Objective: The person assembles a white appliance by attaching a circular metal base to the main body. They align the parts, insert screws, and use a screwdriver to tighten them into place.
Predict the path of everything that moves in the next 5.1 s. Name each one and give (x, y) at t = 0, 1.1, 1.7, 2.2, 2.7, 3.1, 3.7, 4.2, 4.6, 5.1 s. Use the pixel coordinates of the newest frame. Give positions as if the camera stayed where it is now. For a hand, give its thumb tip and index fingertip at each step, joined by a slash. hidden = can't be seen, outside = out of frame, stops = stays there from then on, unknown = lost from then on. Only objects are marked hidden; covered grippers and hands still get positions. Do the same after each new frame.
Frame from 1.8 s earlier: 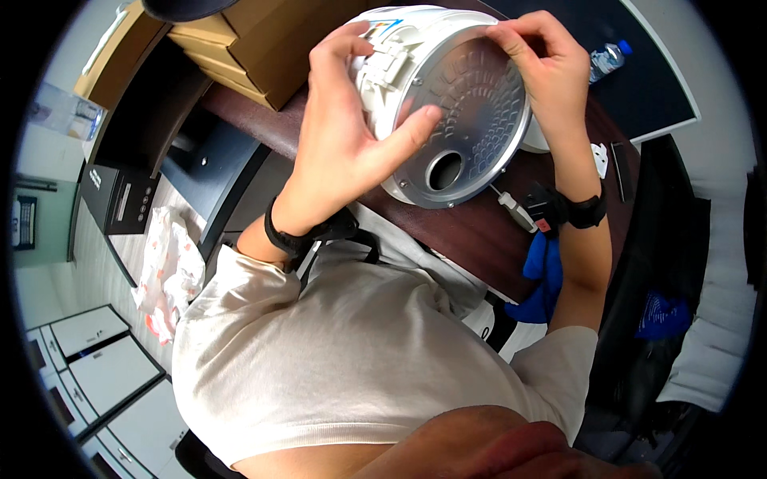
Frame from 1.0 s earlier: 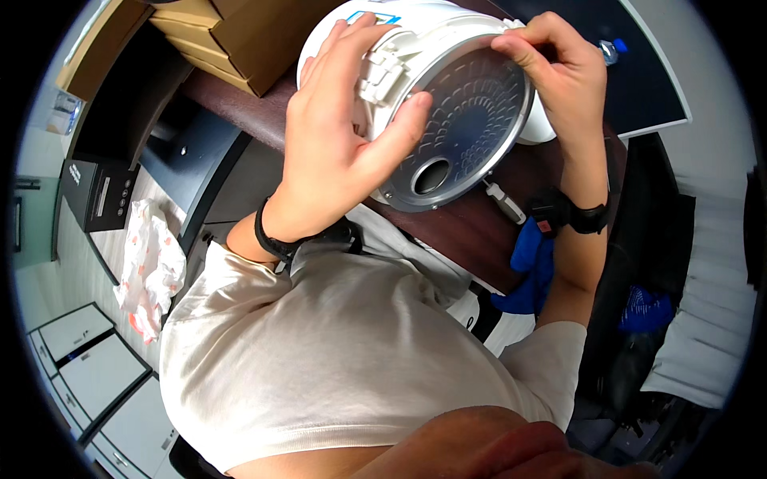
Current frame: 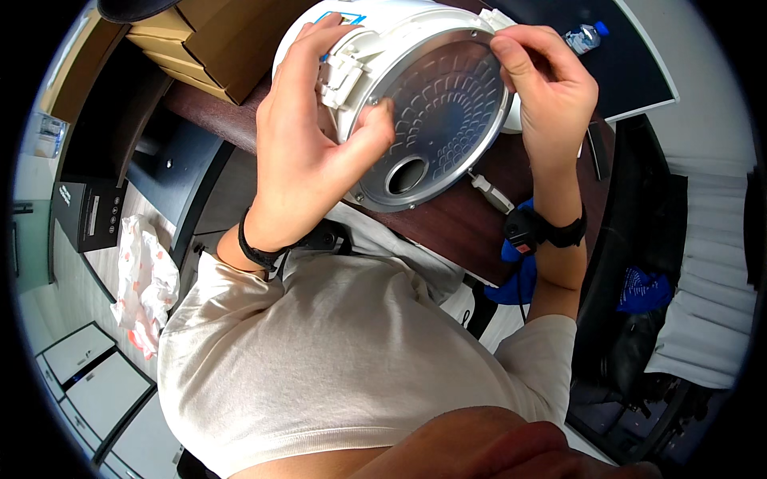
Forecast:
left hand: (377, 106)/(346, 27) (373, 101)/(351, 27) (372, 100)/(350, 25) (379, 111)/(354, 36) (376, 105)/(357, 29) (386, 103)/(361, 22) (381, 106)/(358, 27) (383, 108)/(363, 28) (380, 105)/(356, 25) (379, 109)/(345, 32)
right hand: (492, 44)/(493, 33) (485, 48)/(487, 35) (484, 46)/(480, 34) (480, 43)/(480, 35) (485, 51)/(494, 44) (487, 49)/(497, 46) (483, 51)/(493, 45) (479, 54)/(491, 44) (475, 45)/(488, 40) (472, 31)/(478, 39)

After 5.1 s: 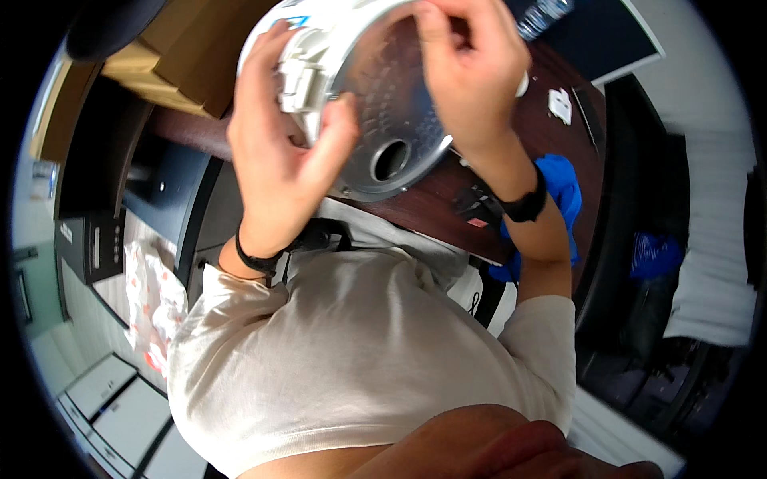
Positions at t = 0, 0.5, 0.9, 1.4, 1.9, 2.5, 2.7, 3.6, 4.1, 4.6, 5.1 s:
white appliance with round metal base: (362, 86) (384, 93) (392, 91) (374, 85) (363, 86) (342, 87) (345, 88) (346, 94) (344, 94) stops
left hand: (339, 100)/(292, 32) (349, 91)/(300, 30) (327, 83)/(288, 23) (303, 74)/(267, 26) (290, 64)/(256, 26) (257, 78)/(231, 42) (263, 82)/(234, 39) (269, 87)/(237, 40) unknown
right hand: (422, 5)/(429, 12) (421, 0)/(436, 17) (555, 81)/(561, 96) (536, 104)/(546, 120) (543, 111)/(548, 121) (499, 66)/(498, 80) (454, 34)/(455, 44) (456, 34)/(468, 42) (453, 38)/(464, 39) (447, 31)/(455, 46) (446, 30)/(455, 37)

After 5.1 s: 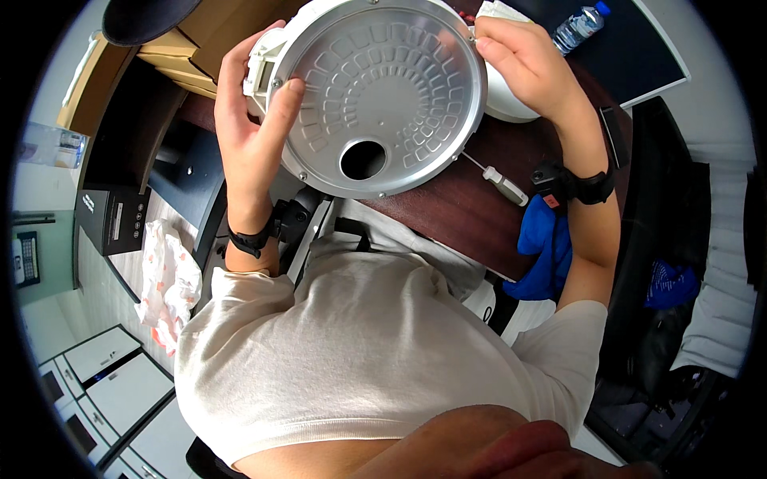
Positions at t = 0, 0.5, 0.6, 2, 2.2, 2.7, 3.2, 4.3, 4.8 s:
white appliance with round metal base: (372, 93) (374, 95) (374, 94) (376, 93) (377, 93) (377, 95) (379, 96) (388, 100) (389, 100)
left hand: (301, 81)/(276, 36) (307, 81)/(283, 34) (305, 80)/(280, 34) (309, 79)/(283, 32) (311, 79)/(284, 31) (313, 81)/(287, 29) (320, 79)/(293, 30) (334, 79)/(307, 24) (338, 79)/(310, 22)
right hand: (477, 44)/(486, 51) (480, 43)/(481, 45) (480, 44)/(485, 48) (477, 39)/(481, 36) (474, 42)/(485, 37) (479, 45)/(497, 50) (485, 49)/(498, 53) (486, 53)/(499, 45) (485, 50)/(493, 42)

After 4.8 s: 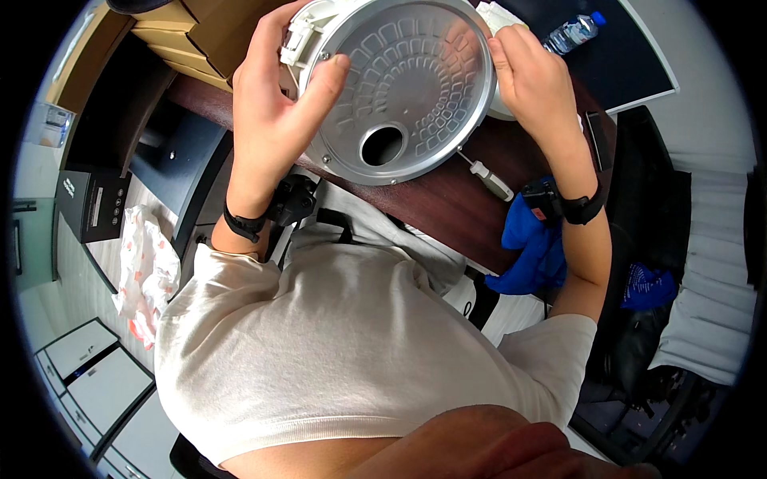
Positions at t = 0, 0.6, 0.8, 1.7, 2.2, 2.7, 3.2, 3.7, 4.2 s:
white appliance with round metal base: (392, 85) (389, 81) (385, 74) (383, 76) (367, 27) (377, 33) (408, 69) (411, 75) (413, 76)
screwdriver with gray and white handle: (479, 170) (479, 170) (479, 170) (479, 170) (479, 169) (532, 183) (552, 154) (558, 111) (566, 122)
left hand: (344, 59)/(320, 2) (336, 57)/(312, 4) (332, 50)/(307, 4) (319, 15)/outside outside outside (397, 15)/outside (418, 42)/outside (425, 49)/outside
right hand: (485, 47)/(493, 40) (484, 32)/(494, 33) (478, 23)/(491, 27) (494, 80)/(513, 83) (482, 192)/(496, 173) (539, 202)/(541, 191) (558, 173)/(569, 160) (572, 145)/(590, 122) (574, 159)/(599, 135)

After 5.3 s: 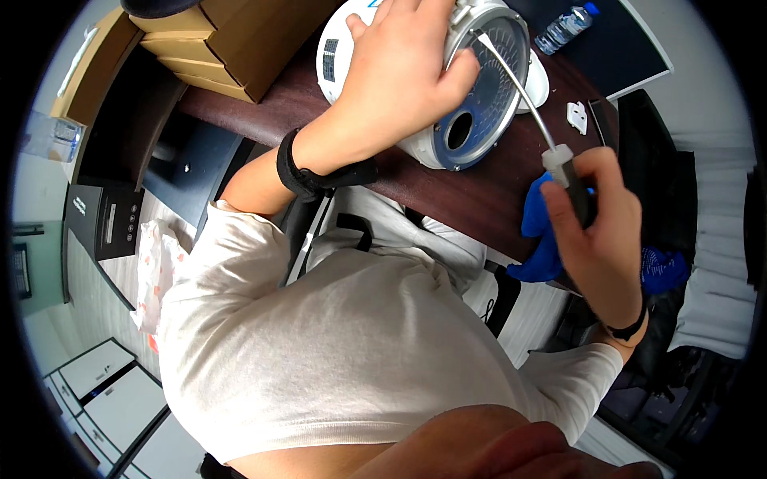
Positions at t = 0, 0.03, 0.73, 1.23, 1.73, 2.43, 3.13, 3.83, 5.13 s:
white appliance with round metal base: (441, 78) (443, 78) (449, 85) (449, 87) (446, 86) (457, 91) (465, 94) (467, 98) (448, 91)
screwdriver with gray and white handle: (556, 156) (567, 145) (598, 121) (598, 129) (590, 117) (584, 166) (605, 168) (608, 184) (540, 163)
left hand: (463, 48)/outside (464, 49)/outside (468, 71)/outside (464, 70)/outside (466, 71)/outside (479, 85)/(492, 14) (480, 92)/(491, 13) (485, 93)/(499, 16) (461, 85)/(468, 5)
right hand: (546, 190)/(568, 172) (558, 180)/(579, 163) (599, 143)/(611, 112) (600, 149)/(607, 113) (593, 143)/(599, 106) (570, 186)/(585, 160) (596, 187)/(613, 156) (607, 208)/(621, 172) (529, 181)/(535, 156)

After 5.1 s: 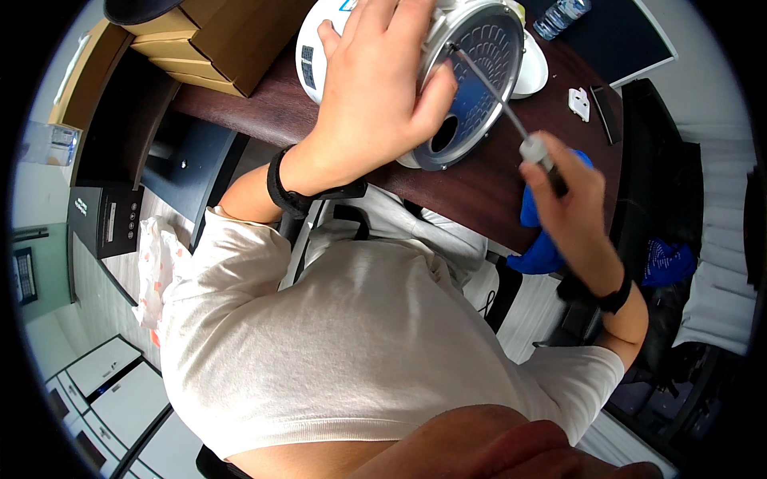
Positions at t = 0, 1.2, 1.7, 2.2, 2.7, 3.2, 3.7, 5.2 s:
white appliance with round metal base: (427, 72) (444, 77) (438, 71) (451, 77) (456, 94) (461, 103) (451, 73) (400, 77)
screwdriver with gray and white handle: (531, 146) (593, 129) (556, 137) (545, 172) (561, 182) (549, 199) (534, 184) (485, 145)
left hand: (441, 66)/outside (458, 77)/outside (451, 62)/outside (468, 73)/outside (471, 123)/(519, 70) (468, 121)/(517, 71) (428, 96)/(464, 44) (398, 113)/(406, 43)
right hand: (523, 166)/(529, 140) (590, 146)/(596, 107) (547, 157)/(554, 128) (537, 188)/(529, 184) (545, 198)/(562, 179) (535, 211)/(551, 195) (520, 198)/(538, 180) (480, 160)/(491, 138)

